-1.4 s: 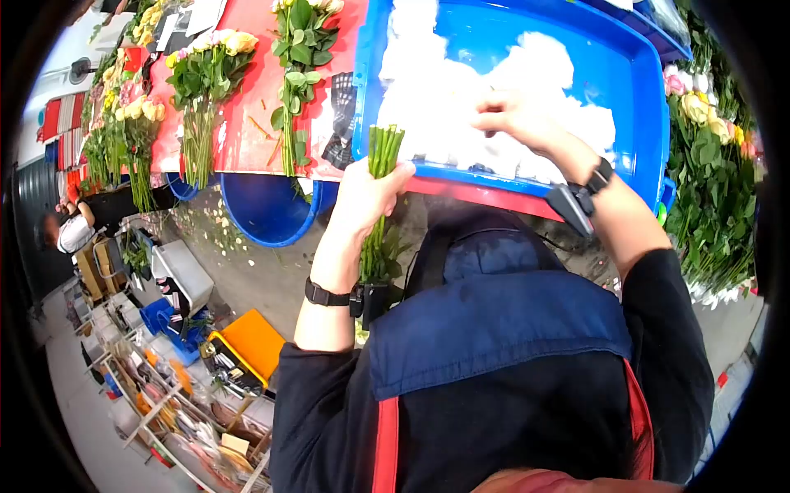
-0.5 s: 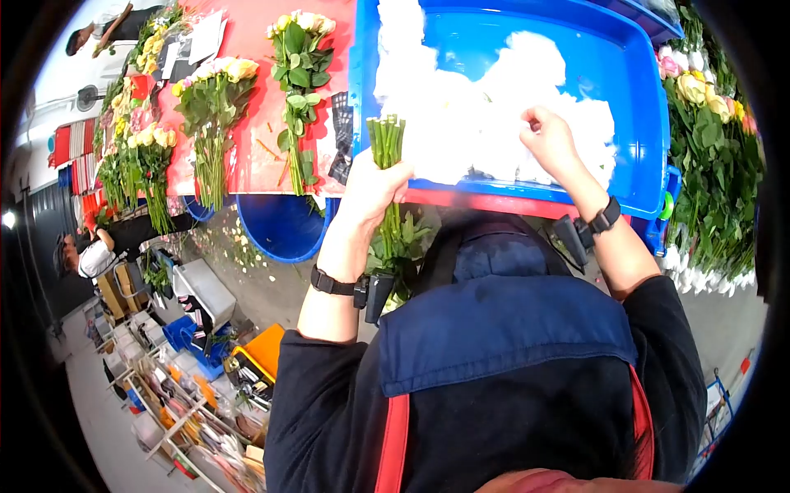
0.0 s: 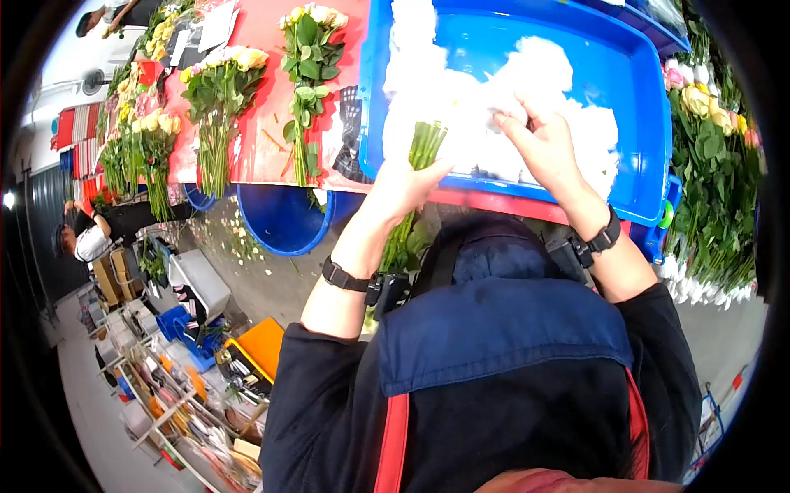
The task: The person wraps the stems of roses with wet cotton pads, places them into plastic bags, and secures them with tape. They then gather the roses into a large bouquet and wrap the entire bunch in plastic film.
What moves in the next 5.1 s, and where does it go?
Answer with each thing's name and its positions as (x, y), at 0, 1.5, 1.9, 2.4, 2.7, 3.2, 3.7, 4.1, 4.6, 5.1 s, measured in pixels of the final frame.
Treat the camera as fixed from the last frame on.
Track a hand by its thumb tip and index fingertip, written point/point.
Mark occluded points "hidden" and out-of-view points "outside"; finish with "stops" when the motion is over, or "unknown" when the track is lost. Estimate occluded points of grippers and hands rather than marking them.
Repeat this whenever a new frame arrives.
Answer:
bunch of roses: (402, 234) (462, 211) (415, 214) (412, 217) (417, 218) (384, 215) (371, 226) (397, 224) (410, 227) (414, 237)
white wet cotton pad: (506, 101) (484, 106) (432, 79) (429, 88) (456, 115) (406, 127) (373, 127) (410, 126) (434, 120) (437, 130)
white wet cotton pad: hidden hidden hidden hidden hidden hidden hidden (594, 127) (565, 101) (450, 121)
clear plastic bag: hidden hidden hidden (513, 59) (474, 155) (441, 156) (408, 153) (442, 150) hidden hidden
left hand: (448, 163)/(435, 180) (469, 124)/(481, 142) (405, 102)/(435, 108) (415, 108)/(432, 113) (441, 132)/(450, 138) (397, 143)/(406, 145) (367, 143)/(378, 147) (401, 142)/(417, 138) (424, 138)/(446, 151) (426, 145)/(442, 153)
right hand: (495, 123)/(495, 100) (472, 126)/(461, 129) outside (519, 84)/(517, 81) (468, 135)/(471, 135) (555, 118)/(553, 115) (582, 145)/(588, 142) (597, 129)/(601, 129) (563, 95)/(569, 77) (433, 147)/(435, 96)

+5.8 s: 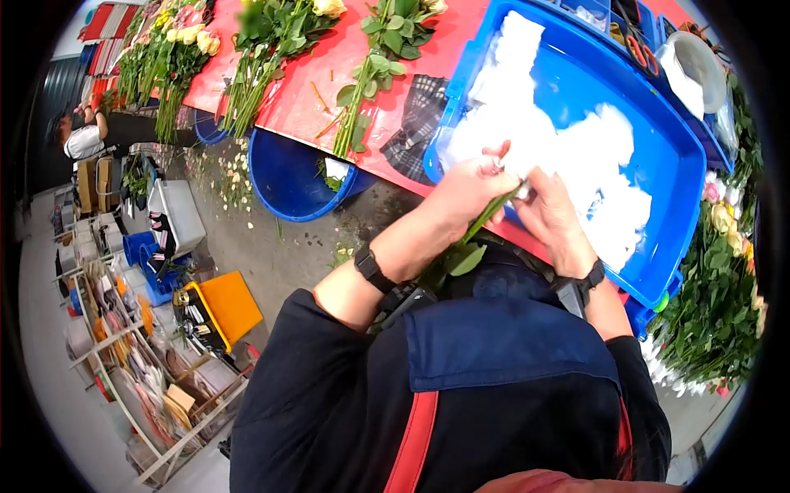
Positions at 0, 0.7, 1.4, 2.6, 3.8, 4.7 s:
bunch of roses: (459, 253) (326, 252) (317, 249) (418, 228) (593, 379) (570, 373)
white wet cotton pad: (518, 158) (415, 134) (452, 149) (529, 117) (641, 383) (644, 365)
white wet cotton pad: (526, 160) (421, 130) (457, 146) (535, 118) (642, 384) (646, 365)
clear plastic bag: hidden (446, 167) (465, 175) (506, 145) (636, 378) (640, 366)
left hand: (517, 172)/(519, 184) (408, 157)/(418, 153) (439, 176)/(434, 165) (477, 191)/(478, 160) (618, 388)/(612, 383) (612, 359)/(609, 351)
right hand: (524, 161)/(506, 147) (468, 172)/(464, 174) (492, 140)/(492, 140) (502, 183)/(495, 177) (615, 385)/(617, 379) (628, 385)/(620, 388)

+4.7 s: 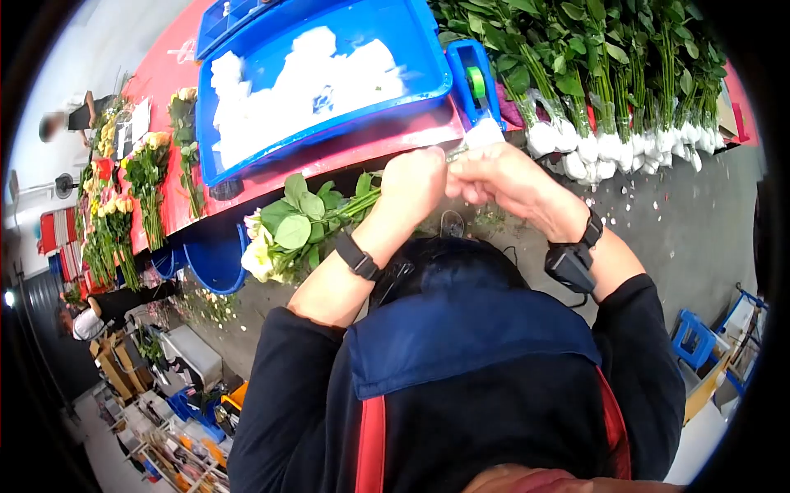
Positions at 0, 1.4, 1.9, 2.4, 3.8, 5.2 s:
bunch of roses: (336, 219) outside (576, 40) hidden hidden hidden
bunch of roses: (188, 145) (188, 145) (188, 145) (186, 139) (140, 233) (206, 214)
left hand: (447, 175)/(434, 171) (655, 171)/(674, 150) (263, 165)/(258, 157) (191, 185)/(187, 189) (137, 237)/(142, 229) (221, 169)/(217, 180)
right hand: (453, 167)/(454, 183) (626, 132)/(638, 130) (617, 94)/(627, 95) (370, 50)/(374, 32) (171, 240)/(175, 241) (290, 102)/(290, 97)

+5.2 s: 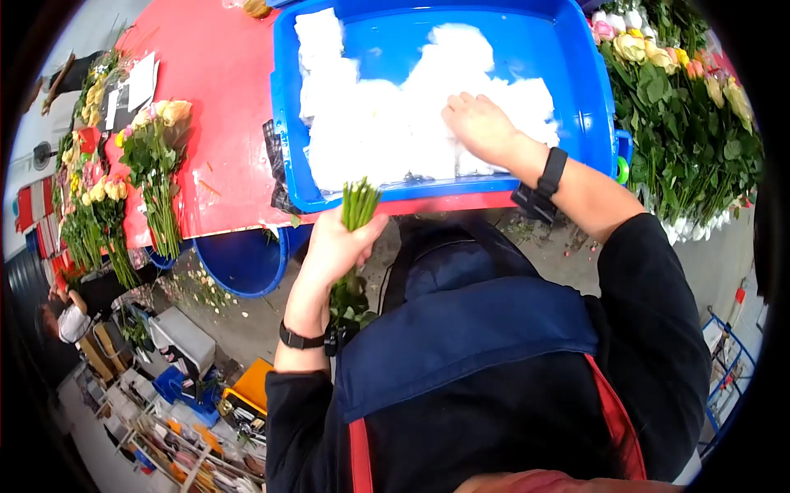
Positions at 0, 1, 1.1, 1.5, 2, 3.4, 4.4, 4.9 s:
bunch of roses: (348, 277) (392, 226) (386, 223) (386, 234) (389, 239) (401, 261) (396, 246) (303, 288)
white wet cotton pad: (467, 138) (441, 153) (427, 154) (436, 137) (435, 171) (417, 138) (415, 127) (341, 150)
left hand: (383, 219)/(372, 231) (426, 150)/(417, 143) (411, 146)/(403, 143) (414, 157)/(399, 148) (413, 163)/(407, 163) (417, 162)/(434, 189) (400, 149)/(422, 160) (350, 164)/(348, 172)
right hand: (457, 129)/(457, 121) (444, 141)/(427, 137) (442, 160)/(425, 139) (447, 138)/(431, 131) (437, 156)/(421, 153) (429, 149)/(408, 117) (404, 147)/(390, 116) (374, 170)/(372, 163)

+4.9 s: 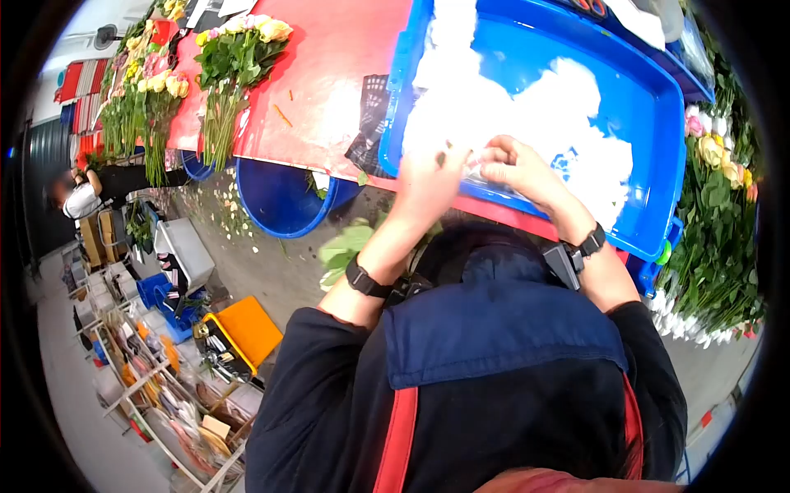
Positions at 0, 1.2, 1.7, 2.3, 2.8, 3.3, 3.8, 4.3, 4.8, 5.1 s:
bunch of roses: (370, 246) (347, 243) (356, 236) (316, 237) (333, 227) (369, 239) (496, 299) (563, 352) (588, 366) (583, 356)
white wet cotton pad: (459, 133) (396, 154) (395, 140) (422, 156) (363, 101) (423, 105) (603, 186) (660, 260) (655, 299) (648, 289)
clear plastic bag: hidden (425, 168) (436, 161) (429, 164) (370, 121) (422, 133) (582, 218) (651, 285) (648, 300) (636, 304)
left hand: (466, 150)/(458, 156) (382, 177)/(391, 177) (382, 164)/(393, 165) (416, 181)/(411, 168) (366, 122)/(361, 115) (411, 174)/(417, 159) (561, 251)/(553, 234) (622, 306)/(622, 283) (627, 336)/(626, 326) (623, 327)/(620, 318)
right hand: (483, 164)/(479, 157) (451, 167)/(452, 162) (474, 173)/(481, 167) (447, 150)/(445, 147) (372, 208)/(380, 175) (385, 220)/(399, 217) (582, 289)/(624, 267) (640, 321)/(641, 323) (637, 320)/(635, 320) (630, 348)/(633, 325)

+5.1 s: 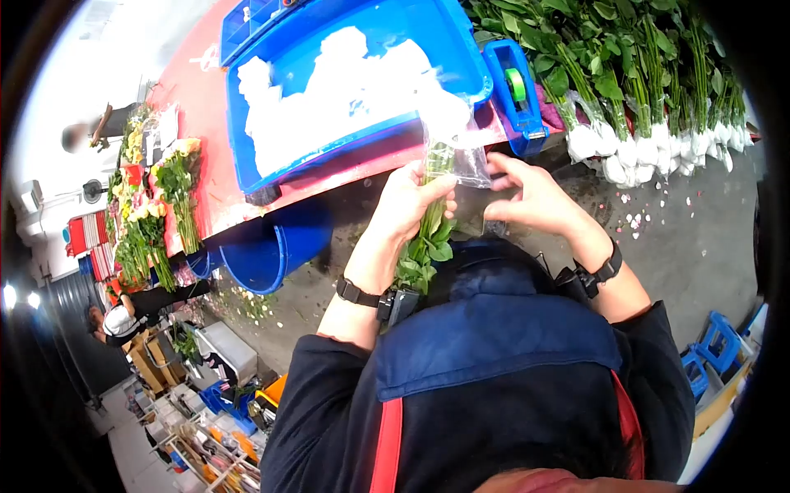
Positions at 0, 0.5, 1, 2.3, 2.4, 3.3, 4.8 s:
bunch of roses: (425, 240) (426, 247) (421, 224) (372, 242) (374, 253) outside hidden
white wet cotton pad: (444, 116) (463, 137) (561, 153) (544, 205) (545, 200) (660, 156) hidden
clear plastic bag: (451, 142) (459, 151) (553, 162) (534, 209) (535, 205) (656, 154) hidden
strip of clear tape: hidden hidden (528, 154) (507, 182) (502, 182) hidden hidden
left hand: (454, 178)/(452, 172) (470, 183)/(460, 191) (528, 196)/(514, 189) (497, 236)/(476, 226) (495, 241)/(479, 233) (622, 182)/(620, 166) (181, 211)/(174, 218)
right hand: (487, 194)/(484, 169) (469, 229)/(478, 227) (540, 182)/(549, 185) (513, 165)/(490, 153) (521, 175)/(489, 152) (623, 189)/(626, 179) (265, 129)/(257, 115)

